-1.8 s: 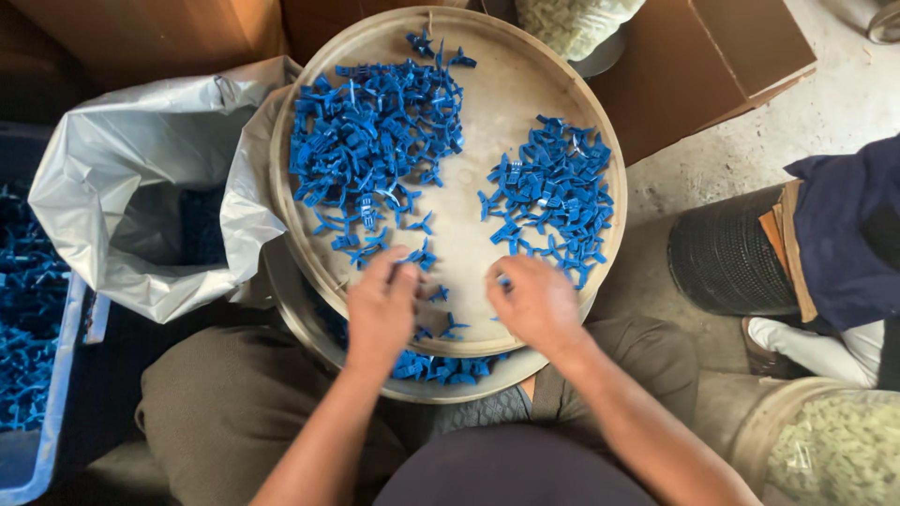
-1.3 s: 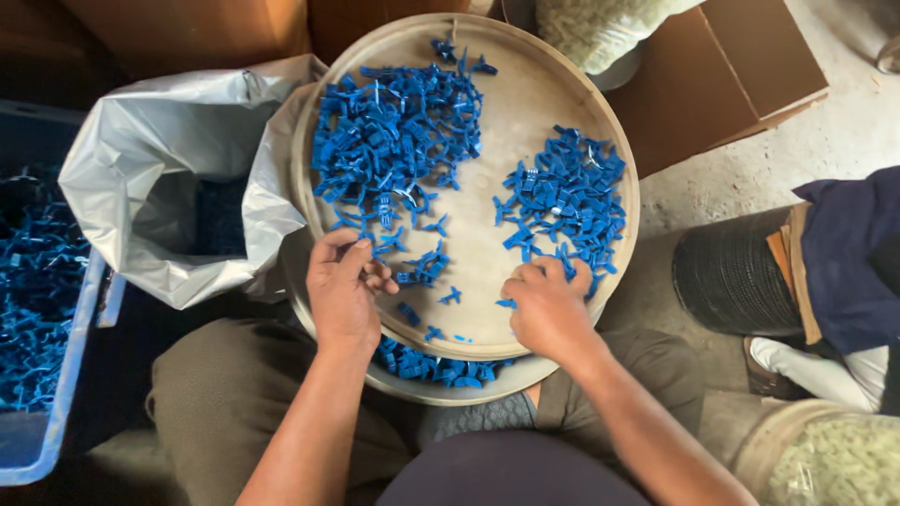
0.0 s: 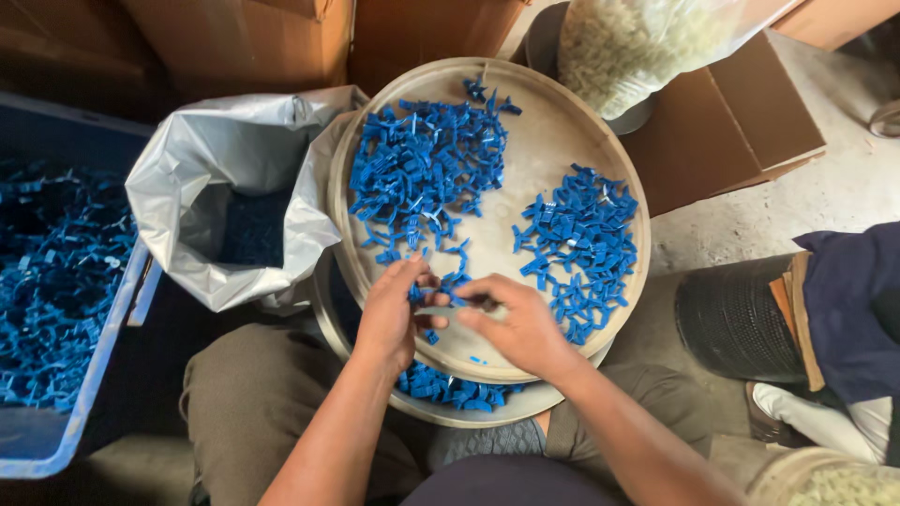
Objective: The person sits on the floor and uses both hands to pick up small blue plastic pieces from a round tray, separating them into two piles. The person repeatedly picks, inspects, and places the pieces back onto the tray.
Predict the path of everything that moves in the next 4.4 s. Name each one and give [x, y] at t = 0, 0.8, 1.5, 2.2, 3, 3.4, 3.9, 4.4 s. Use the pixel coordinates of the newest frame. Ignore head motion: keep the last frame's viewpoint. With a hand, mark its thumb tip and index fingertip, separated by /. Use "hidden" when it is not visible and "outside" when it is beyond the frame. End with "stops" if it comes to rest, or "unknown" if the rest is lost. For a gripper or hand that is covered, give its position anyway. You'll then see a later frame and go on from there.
handful of blue plastic bits: [416, 294] [426, 314] [421, 307] [458, 314] [415, 300] [451, 312] [422, 299] [389, 271]
left hand: [416, 260]/[424, 272] [434, 274]/[436, 283] [433, 277]/[435, 279] [483, 317]/[481, 317] [424, 267]/[424, 264] [482, 302]/[480, 317] [430, 274]/[435, 276] [416, 258]/[412, 256]
right hand: [466, 320]/[465, 297] [495, 311]/[495, 309] [488, 319]/[492, 308] [494, 309]/[494, 288] [469, 326]/[466, 315] [484, 338]/[481, 321] [479, 320]/[480, 302] [465, 299]/[468, 287]

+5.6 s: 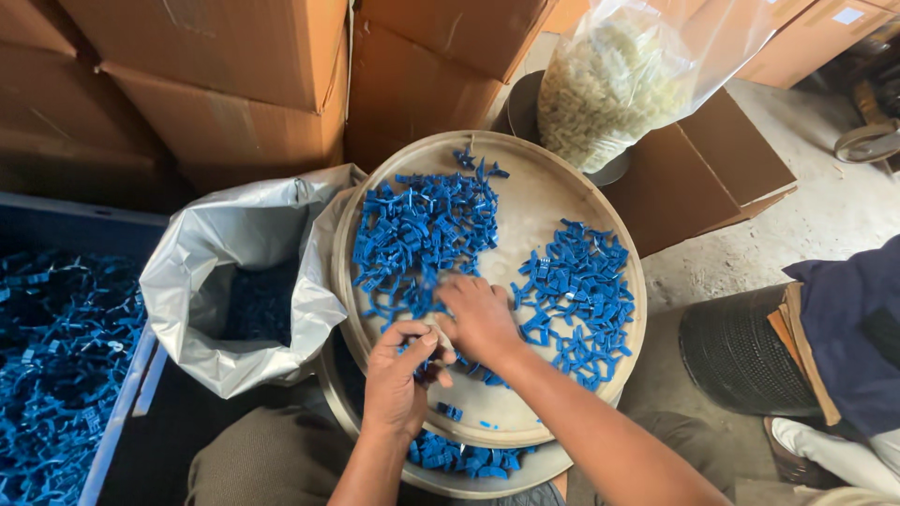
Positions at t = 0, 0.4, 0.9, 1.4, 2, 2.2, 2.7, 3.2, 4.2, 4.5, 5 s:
handful of blue plastic bits: [418, 360] [387, 353] [406, 352] [433, 343] [478, 405] [478, 384] [518, 432] [514, 428] [469, 357] [492, 367] [488, 381]
left hand: [426, 336]/[426, 330] [386, 322]/[375, 320] [408, 322]/[409, 321] [452, 328]/[451, 342] [504, 379]/[503, 385] [506, 384]/[504, 388] [550, 461]/[547, 454] [546, 454]/[541, 442] [488, 347]/[488, 352] [513, 372]/[513, 355] [513, 383]/[515, 381]
right hand: [439, 318]/[439, 296] [491, 351]/[481, 327] [448, 323]/[446, 311] [460, 327]/[469, 319] [410, 343]/[396, 306] [409, 342]/[403, 324] [469, 345]/[464, 334] [439, 353]/[420, 333] [497, 363]/[491, 350] [506, 358]/[499, 331] [424, 393]/[415, 378]

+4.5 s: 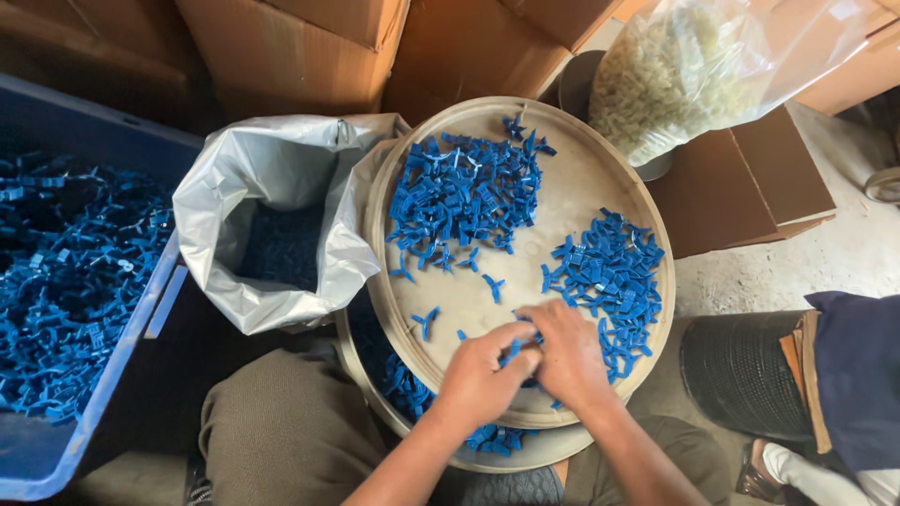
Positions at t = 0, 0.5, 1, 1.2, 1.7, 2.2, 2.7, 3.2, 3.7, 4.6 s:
handful of blue plastic bits: [512, 353] [510, 366] [477, 347] [447, 331] [435, 319] [474, 340] [444, 348] [436, 333] [430, 339] [420, 330]
left hand: [534, 361]/[536, 343] [537, 372]/[538, 370] [495, 333]/[494, 333] [457, 305]/[454, 308] [441, 295]/[442, 301] [487, 316]/[490, 325] [444, 317]/[445, 322] [426, 306]/[433, 314] [426, 303]/[425, 299] [435, 310]/[429, 304]
right hand: [525, 345]/[521, 317] [438, 370]/[430, 354] [440, 281]/[449, 264] [480, 329]/[484, 311] [487, 338]/[479, 321] [525, 323]/[530, 309] [517, 341]/[523, 319] [463, 382]/[466, 340] [546, 332]/[552, 313] [559, 353]/[553, 346]

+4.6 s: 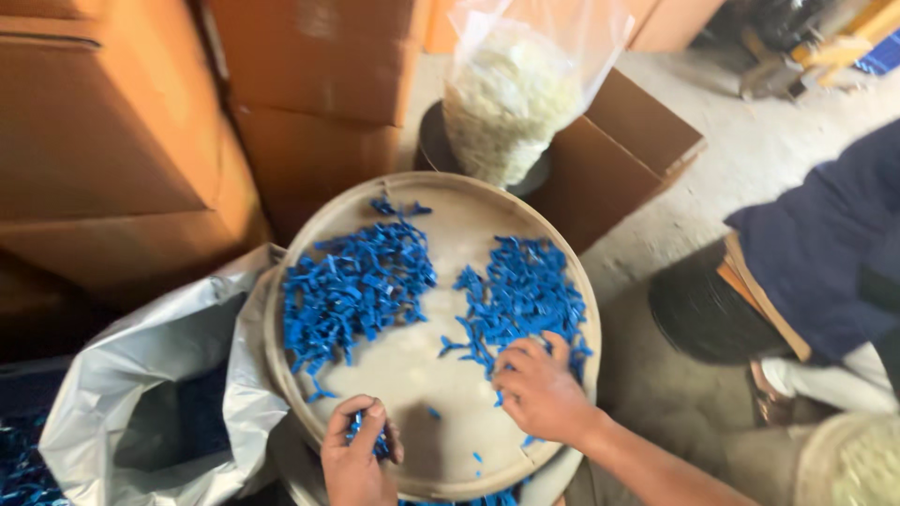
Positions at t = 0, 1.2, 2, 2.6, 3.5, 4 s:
handful of blue plastic bits: [370, 433] [371, 428] [411, 425] [406, 423] [437, 424] [423, 426]
left hand: [378, 407]/[371, 402] [381, 403]/[378, 401] [405, 396]/[420, 414] [403, 401]/[414, 398] [442, 412]/[440, 425] [420, 398]/[432, 416]
right hand: [509, 396]/[500, 391] [424, 410]/[424, 380] [432, 420]/[425, 406] [447, 387]/[442, 383] [437, 392]/[427, 383] [457, 357]/[450, 360]

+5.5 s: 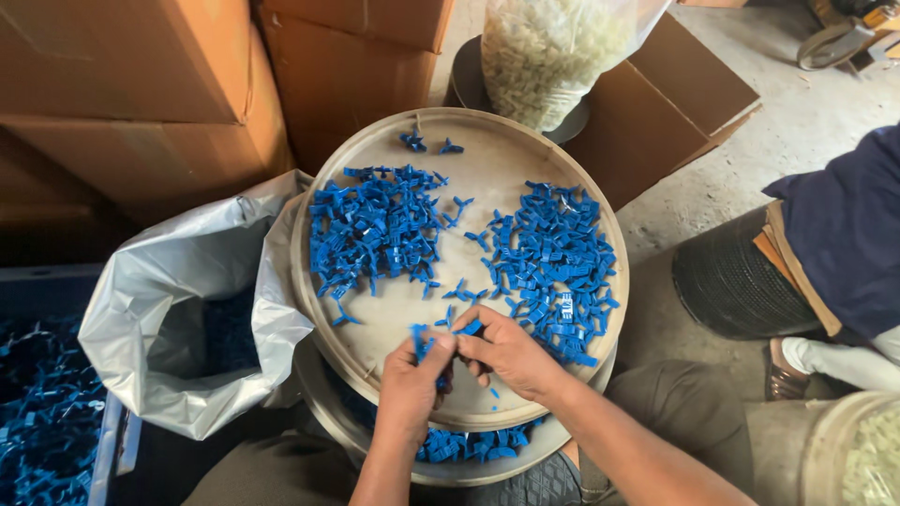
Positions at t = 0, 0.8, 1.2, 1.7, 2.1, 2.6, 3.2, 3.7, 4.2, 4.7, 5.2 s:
handful of blue plastic bits: [433, 360] [376, 351] [396, 355] [417, 353] [406, 339] hidden hidden hidden hidden hidden hidden
left hand: [438, 336]/[446, 349] [368, 328]/[370, 314] [383, 329]/[386, 320] [445, 344]/[448, 346] [425, 315]/[424, 313] [214, 300]/[154, 299] [467, 334]/[433, 294] [521, 352]/[488, 316] [460, 311]/[422, 265] [501, 278]/[466, 248] [497, 257]/[462, 237]
right hand: [457, 338]/[454, 332] [484, 316]/[480, 290] [440, 359]/[447, 349] [451, 361]/[451, 350] [475, 344]/[490, 341] [546, 314]/[553, 312] [566, 351]/[589, 312] [566, 346]/[584, 311] [569, 343]/[585, 309] stops

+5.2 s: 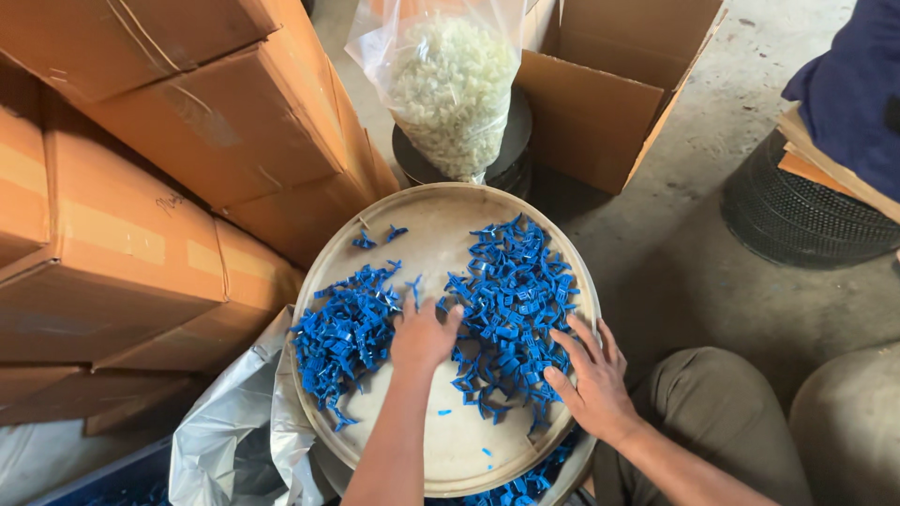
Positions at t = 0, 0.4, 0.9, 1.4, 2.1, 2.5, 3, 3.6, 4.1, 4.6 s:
pile of blue plastic pieces: [346, 332] [346, 332] [346, 332] [346, 332] [346, 332] [346, 332] [346, 332] [346, 332] [351, 317] [374, 364]
left hand: [461, 310]/[433, 299] [434, 424]/[418, 393] [430, 435]/[422, 420] [436, 415]/[438, 407] [445, 402]/[438, 401] [411, 386]/[416, 388] [376, 351]/[380, 353] [320, 331]/[328, 332] [320, 335]/[328, 333] [322, 349]/[328, 353]
right hand: [549, 373]/[557, 334] [552, 368]/[558, 332] [472, 403]/[455, 387] [438, 393]/[436, 384] [470, 413]/[471, 399] [465, 316]/[464, 294] [385, 229]/[367, 213] [444, 235]/[448, 226] [381, 279]/[389, 263] [427, 381]/[438, 362]

